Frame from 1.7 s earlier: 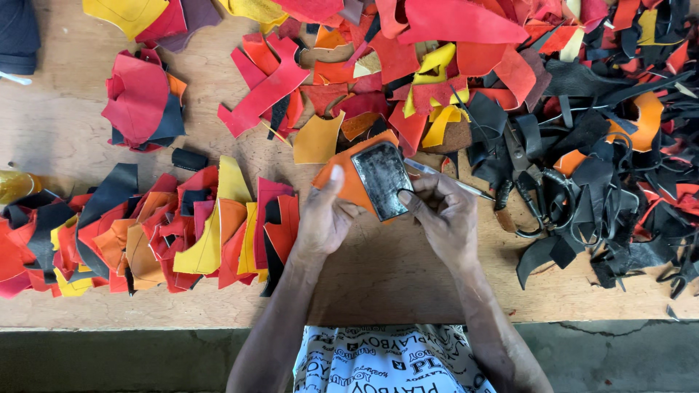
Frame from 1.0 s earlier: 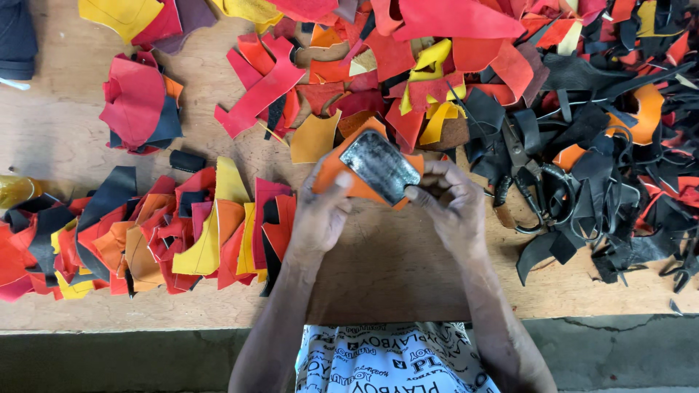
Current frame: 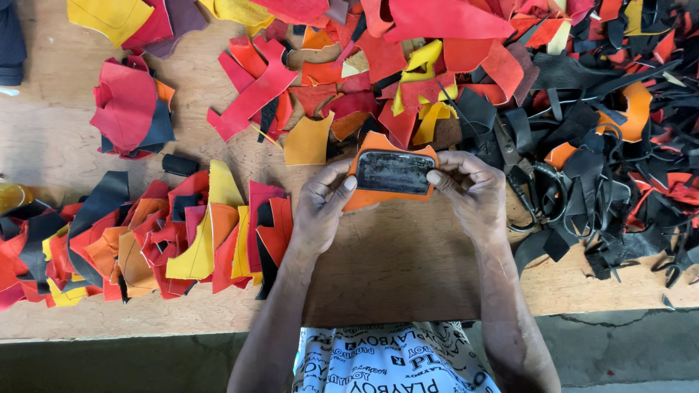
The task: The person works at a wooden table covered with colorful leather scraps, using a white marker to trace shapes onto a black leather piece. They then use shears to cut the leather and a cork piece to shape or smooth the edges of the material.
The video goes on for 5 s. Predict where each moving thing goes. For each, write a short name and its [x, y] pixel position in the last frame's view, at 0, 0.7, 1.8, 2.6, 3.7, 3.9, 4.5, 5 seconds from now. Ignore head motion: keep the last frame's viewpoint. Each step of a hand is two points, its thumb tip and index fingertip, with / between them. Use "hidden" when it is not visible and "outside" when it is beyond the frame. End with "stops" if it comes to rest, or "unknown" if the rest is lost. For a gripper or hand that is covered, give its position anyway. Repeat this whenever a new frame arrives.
orange leather piece: [380, 186] [380, 189] [379, 194] [379, 197] [381, 205] [359, 234] [348, 233] [347, 236]
black rectangular template: [394, 172] [395, 175] [395, 179] [394, 183] [395, 229] [391, 229] [372, 219] [368, 220]
white marker pen: [437, 175] [437, 175] [437, 175] [437, 175] [437, 175] [437, 180] [387, 184] [354, 182]
left hand: [354, 181]/[360, 161] [356, 183]/[364, 167] [361, 186]/[361, 167] [361, 188]/[362, 171] [382, 259]/[394, 223] [396, 271]/[401, 229] [398, 267]/[396, 224] [398, 268]/[393, 227]
right hand: [429, 176]/[431, 158] [427, 177]/[430, 160] [430, 178]/[431, 163] [428, 184]/[432, 170] [460, 204]/[466, 183] [463, 199]/[463, 179] [368, 209]/[374, 197] [345, 218]/[352, 207]

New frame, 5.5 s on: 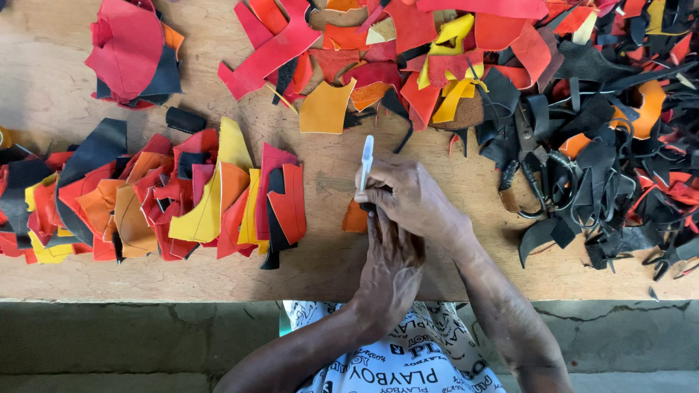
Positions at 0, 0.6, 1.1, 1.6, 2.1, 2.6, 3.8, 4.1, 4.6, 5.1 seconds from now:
orange leather piece: [355, 217] [360, 213] [360, 210] [392, 185] [403, 213] [379, 222] [389, 214] [376, 214] [401, 233] [397, 178]
black rectangular template: [377, 203] [395, 202] [398, 206] [407, 207] [411, 210] [403, 213] [398, 204] [401, 207] [438, 178] [455, 180]
white marker pen: [366, 165] [417, 145] [472, 186] [485, 205] [477, 232] [472, 248] [460, 153] [451, 156] stops
left hand: [406, 256]/[403, 217] [409, 246]/[409, 206] [402, 243]/[408, 208] [406, 231]/[413, 213] [392, 207]/[407, 204] [386, 197]/[408, 204] [374, 202]/[371, 182] [370, 235]/[355, 200] [375, 241]/[370, 212] [363, 190]/[386, 162]
right hand: [358, 196]/[365, 185] [402, 171]/[401, 164] [439, 197]/[440, 188] [447, 207]/[451, 198] [438, 232]/[440, 225] [427, 249]/[435, 239] [460, 189]/[472, 173] [411, 225]/[425, 195] [449, 189]/[459, 179] [458, 197]/[460, 190]

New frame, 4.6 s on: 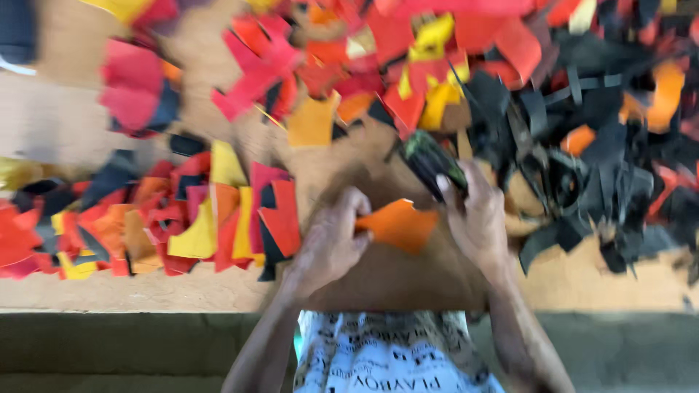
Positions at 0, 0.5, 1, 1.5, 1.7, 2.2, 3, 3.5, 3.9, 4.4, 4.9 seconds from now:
orange leather piece: [400, 225] [391, 168] outside stops
black rectangular template: [433, 166] [449, 167] [412, 165] [433, 169] [441, 173] [431, 162] [437, 174] stops
red-orange leather piece: [405, 109] [405, 109] [405, 109] [405, 109] [405, 109] [403, 65] [382, 106] [420, 100] [436, 124] [471, 118] [449, 145]
left hand: [370, 234]/[363, 205] [348, 184]/[368, 154] [356, 142]/[331, 96] [421, 125]/[388, 95] [437, 110]/[394, 73] [393, 100]/[381, 88] [363, 91]/[348, 115] [400, 116]/[389, 103] [396, 139]/[397, 125] [405, 137]/[420, 140] [428, 123]/[441, 115]
right hand: [445, 176]/[456, 165] [455, 185]/[457, 177] [428, 181]/[428, 167] [437, 177]/[448, 159] [434, 176]/[446, 156] [436, 176]/[453, 160] [419, 175]/[457, 135] [442, 132]/[450, 91] [472, 129]/[469, 109] [508, 121]/[505, 107] [443, 164]/[449, 151]

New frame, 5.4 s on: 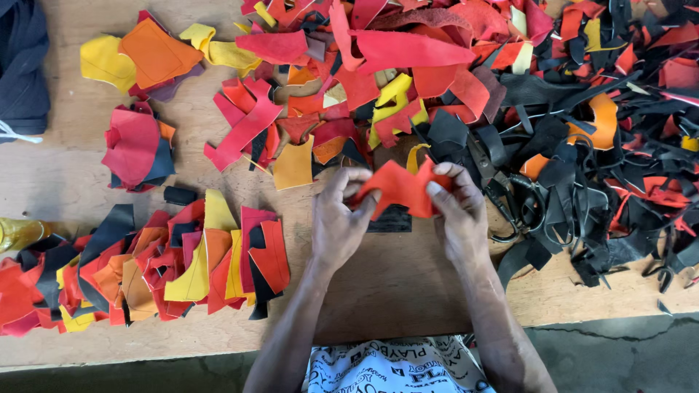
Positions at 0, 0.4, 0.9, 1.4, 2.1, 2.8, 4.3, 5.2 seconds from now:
red-orange leather piece: [400, 188] [394, 197] [399, 194] [405, 211] [416, 216] [388, 193] [342, 186] [352, 200]
left hand: [377, 194]/[367, 176] [377, 201]/[368, 182] [380, 203]/[380, 175] [413, 215]/[404, 201] [404, 212]/[404, 194] [358, 183]/[350, 174] [343, 200]/[334, 167] [358, 223]/[354, 173]
right hand: [429, 191]/[437, 173] [402, 205]/[407, 186] [417, 212]/[412, 212] [410, 220]/[410, 206] [387, 241]/[418, 208] [430, 205]/[424, 190] [386, 251]/[378, 236] [387, 228]/[403, 196]

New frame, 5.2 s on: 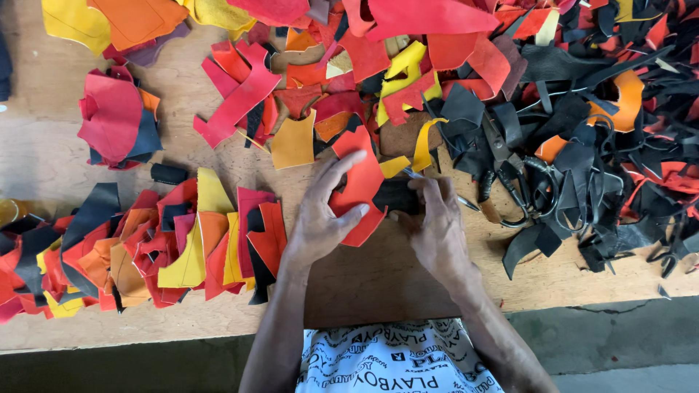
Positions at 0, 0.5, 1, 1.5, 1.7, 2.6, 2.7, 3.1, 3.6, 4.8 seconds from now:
red-orange leather piece: [357, 186] [368, 187] [373, 192] [372, 187] [375, 191] [412, 204] [413, 205] [401, 203] [393, 188] [389, 208]
large metal shears: [507, 166] [507, 166] [507, 166] [507, 166] [507, 166] [507, 166] [507, 166] [507, 166] [521, 179] [439, 219]
curved yellow leather strip: [424, 142] [424, 142] [423, 138] [455, 130] [458, 134] [474, 153] stops
left hand: [364, 211]/[360, 156] [352, 216]/[365, 157] [371, 199]/[359, 151] [370, 189]/[362, 154] [368, 191]/[365, 159] [409, 206]/[406, 158] [410, 206]/[405, 158] [399, 204]/[394, 158] [384, 190]/[387, 167] [398, 170]/[401, 165]
right hand: [393, 215]/[412, 182] [417, 191]/[412, 173] [407, 157]/[428, 110] [424, 136]/[439, 126] [429, 146]/[436, 122] [467, 187]/[468, 171] [464, 185]/[464, 170] [513, 204]/[533, 169] [526, 210]/[549, 179] [427, 258]/[433, 206]

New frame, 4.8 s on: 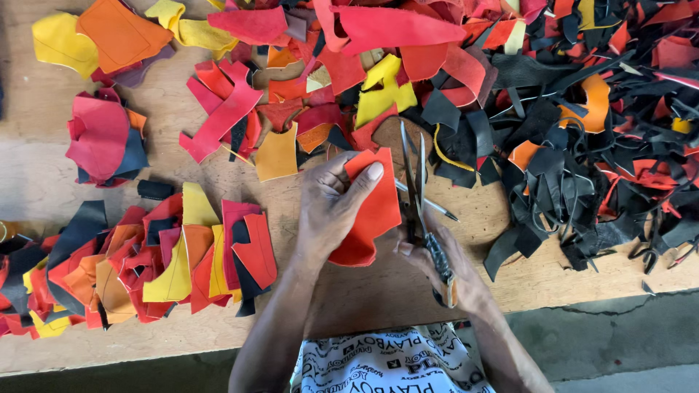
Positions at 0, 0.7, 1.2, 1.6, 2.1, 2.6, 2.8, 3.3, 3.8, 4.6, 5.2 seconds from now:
red-orange leather piece: [369, 207] [374, 211] [377, 210] [382, 209] [383, 209] [383, 208] [386, 209] [412, 213] [410, 210] [351, 209] [342, 218]
large metal shears: [421, 218] [412, 229] [413, 229] [413, 230] [414, 229] [413, 231] [413, 230] [504, 152] [507, 160] stops
brown rounded cork piece: [398, 138] [398, 138] [398, 138] [398, 138] [398, 138] [398, 138] [398, 138] [398, 138] [398, 138] [399, 166] [377, 184]
left hand: [376, 171]/[379, 166] [383, 170]/[384, 166] [385, 169]/[388, 161] [391, 169]/[391, 169] [394, 169]/[392, 165] [394, 169]/[389, 162] [395, 170]/[388, 161] [421, 191]/[415, 170] [420, 187]/[416, 170] [347, 184]/[350, 165] [347, 187]/[341, 157]
right hand: [410, 256]/[415, 207] [393, 252]/[394, 238] [396, 243]/[388, 234] [394, 253]/[397, 245] [396, 247]/[397, 237] [394, 240]/[390, 233] [395, 242]/[394, 239] [505, 186]/[526, 168] [450, 163]/[452, 141] [425, 162]/[420, 151] [402, 180]/[400, 171]

